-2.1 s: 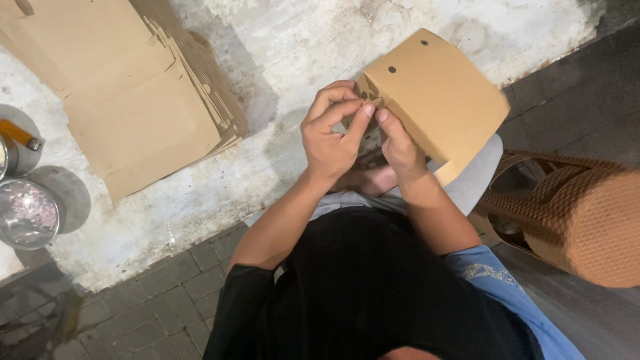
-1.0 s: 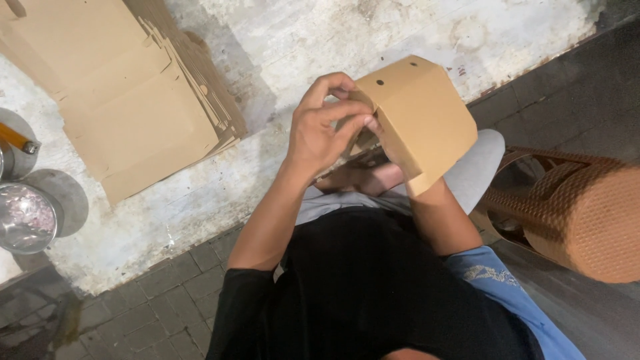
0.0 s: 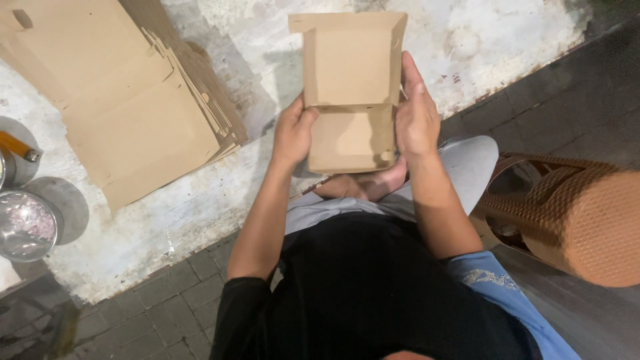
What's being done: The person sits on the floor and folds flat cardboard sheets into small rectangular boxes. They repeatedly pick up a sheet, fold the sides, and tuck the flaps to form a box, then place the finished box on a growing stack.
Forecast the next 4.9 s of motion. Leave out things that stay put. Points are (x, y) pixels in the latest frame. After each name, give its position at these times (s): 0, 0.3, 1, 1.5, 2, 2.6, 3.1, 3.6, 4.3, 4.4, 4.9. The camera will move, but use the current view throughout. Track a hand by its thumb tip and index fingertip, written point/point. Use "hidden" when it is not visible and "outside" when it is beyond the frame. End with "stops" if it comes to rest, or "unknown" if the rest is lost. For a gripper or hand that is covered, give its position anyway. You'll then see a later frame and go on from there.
brown cardboard box: (352, 95) (348, 115) (336, 117) (318, 105) (315, 115) (314, 117) (364, 109) (384, 95) (392, 93) (386, 92) (350, 96)
left hand: (314, 111)/(315, 79) (309, 96)/(315, 100) (373, 116)/(369, 116) (364, 117)/(363, 115) (366, 123)/(364, 120) (358, 124)/(365, 116) (315, 96)/(314, 93) (363, 120)/(362, 116) (369, 125)/(373, 120) (369, 127)/(371, 123) (319, 95)/(309, 87)
right hand: (418, 83)/(408, 56) (388, 93)/(404, 88) (375, 116)/(379, 111) (374, 116)/(378, 114) (371, 117)/(373, 116) (370, 114)/(372, 102) (431, 78)/(455, 70) (374, 118)/(384, 113) (375, 119)/(378, 105) (370, 121)/(373, 105) (371, 120)/(382, 86)

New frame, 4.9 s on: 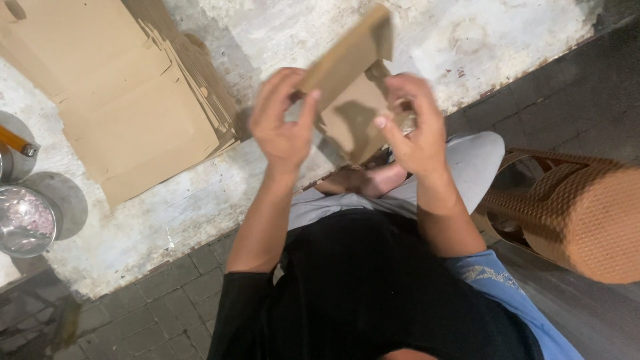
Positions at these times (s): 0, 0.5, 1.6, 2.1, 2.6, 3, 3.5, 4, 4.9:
brown cardboard box: (352, 92) (336, 80) (346, 65) outside outside outside hidden hidden hidden
brown cardboard box blank: (111, 86) (111, 86) (111, 86) (111, 86) (111, 86) (101, 80) outside (363, 12) (349, 35)
left hand: (320, 91)/(310, 83) (303, 109)/(301, 95) (337, 129)/(344, 112) (217, 152)/(197, 145) (186, 179)/(173, 158) (164, 173)/(164, 168) (14, 212)/(20, 206) (336, 106)/(342, 100) (372, 101)/(369, 104)
right hand: (373, 117)/(384, 82) (357, 120)/(373, 80) (371, 84)/(403, 55) outside outside outside unknown

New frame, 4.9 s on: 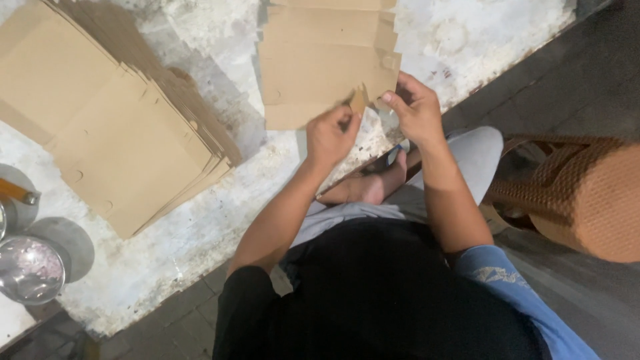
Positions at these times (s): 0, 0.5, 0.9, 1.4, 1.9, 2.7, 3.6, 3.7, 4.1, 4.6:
brown cardboard box blank: (326, 50) (315, 60) (314, 62) (309, 63) (312, 64) (349, 58) (365, 59) stops
left hand: (357, 112)/(355, 116) (352, 104)/(356, 107) (355, 101)/(356, 98) (354, 98)/(353, 90) (350, 102)/(357, 87) (329, 102)/(321, 81) (336, 106)/(332, 104) (335, 105)/(332, 103) (337, 107)/(335, 106) (344, 110)/(344, 105)
right hand: (384, 91)/(388, 71) (366, 99)/(376, 76) (366, 99)/(375, 75) (364, 100)/(370, 86) (365, 103)/(374, 105) (358, 118)/(357, 116) (344, 109)/(346, 100) (345, 108)/(348, 99) (345, 108)/(350, 102) (350, 108)/(347, 101)

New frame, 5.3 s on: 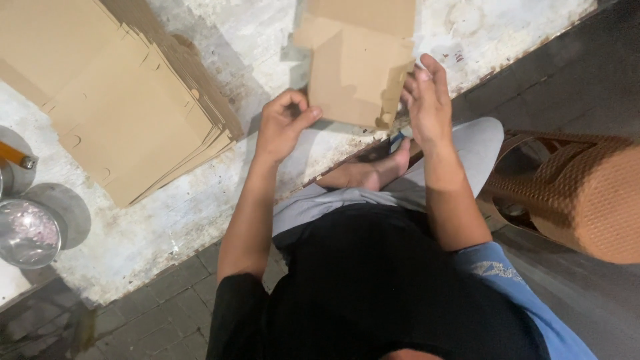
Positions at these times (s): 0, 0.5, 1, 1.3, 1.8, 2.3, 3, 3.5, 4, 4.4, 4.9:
brown cardboard box blank: (358, 55) (326, 65) (308, 91) (301, 72) (307, 102) (309, 103) (320, 104) (361, 65) (394, 75) (406, 87) (405, 123)
left hand: (319, 109)/(305, 114) (310, 107)/(292, 94) (343, 62)/(348, 62) (345, 86)/(348, 83) (346, 95)/(347, 97) (349, 100)/(343, 96) (344, 109)/(336, 120) (327, 92)/(290, 62) (361, 115)/(366, 108) (369, 122)/(357, 107) (363, 108)/(366, 105)
right hand: (416, 75)/(417, 62) (376, 101)/(375, 66) (372, 92)/(369, 97) (366, 88)/(361, 92) (360, 93)/(354, 89) (359, 102)/(364, 85) (366, 107)/(363, 87) (404, 72)/(404, 71) (386, 92)/(395, 62) (381, 90)/(381, 91) (401, 107)/(378, 90)

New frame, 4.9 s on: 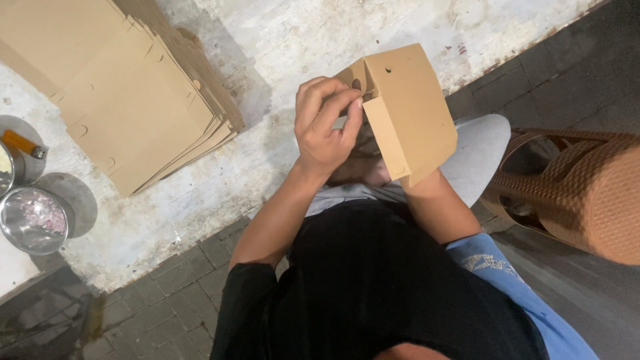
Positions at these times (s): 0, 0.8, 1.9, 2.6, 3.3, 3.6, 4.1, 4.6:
brown cardboard box blank: (402, 112) (404, 117) (354, 94) (354, 88) (317, 82) (311, 76) (306, 80) (303, 92)
left hand: (358, 96)/(361, 92) (362, 103)/(365, 103) (300, 83)/(299, 67) (308, 77)/(311, 71) (361, 93)/(362, 94) (351, 96)/(351, 97) (355, 102)/(355, 99) (359, 108)/(360, 107)
right hand: (400, 97)/(377, 80) (445, 134)/(437, 122) (409, 87)/(412, 86) (389, 76)/(399, 75) (378, 89)/(383, 84) (368, 99)/(373, 96) (363, 104)/(366, 96) (365, 98)/(368, 99)

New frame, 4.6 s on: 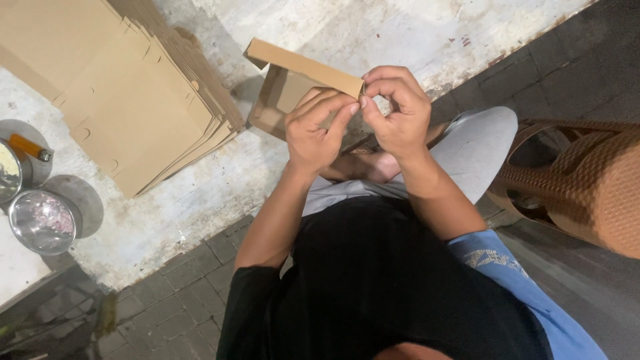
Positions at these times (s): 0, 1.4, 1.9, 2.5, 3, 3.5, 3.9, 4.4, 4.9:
brown cardboard box blank: (298, 88) (364, 88) (389, 73) (399, 72) (394, 72) (392, 78) (332, 65) (331, 60) (340, 64)
left hand: (356, 103)/(357, 102) (308, 70)/(304, 65) (345, 86)/(349, 83) (358, 87)/(360, 82) (364, 97)/(368, 95) (366, 111)/(368, 99) (267, 72)/(260, 60) (285, 98)/(281, 81) (321, 115)/(320, 98)
right hand: (363, 93)/(365, 93) (433, 46)/(439, 37) (385, 68)/(376, 70) (368, 86)/(370, 81) (367, 87)/(366, 83) (355, 90)/(356, 86) (400, 86)/(427, 58) (358, 102)/(368, 71) (349, 114)/(351, 85)

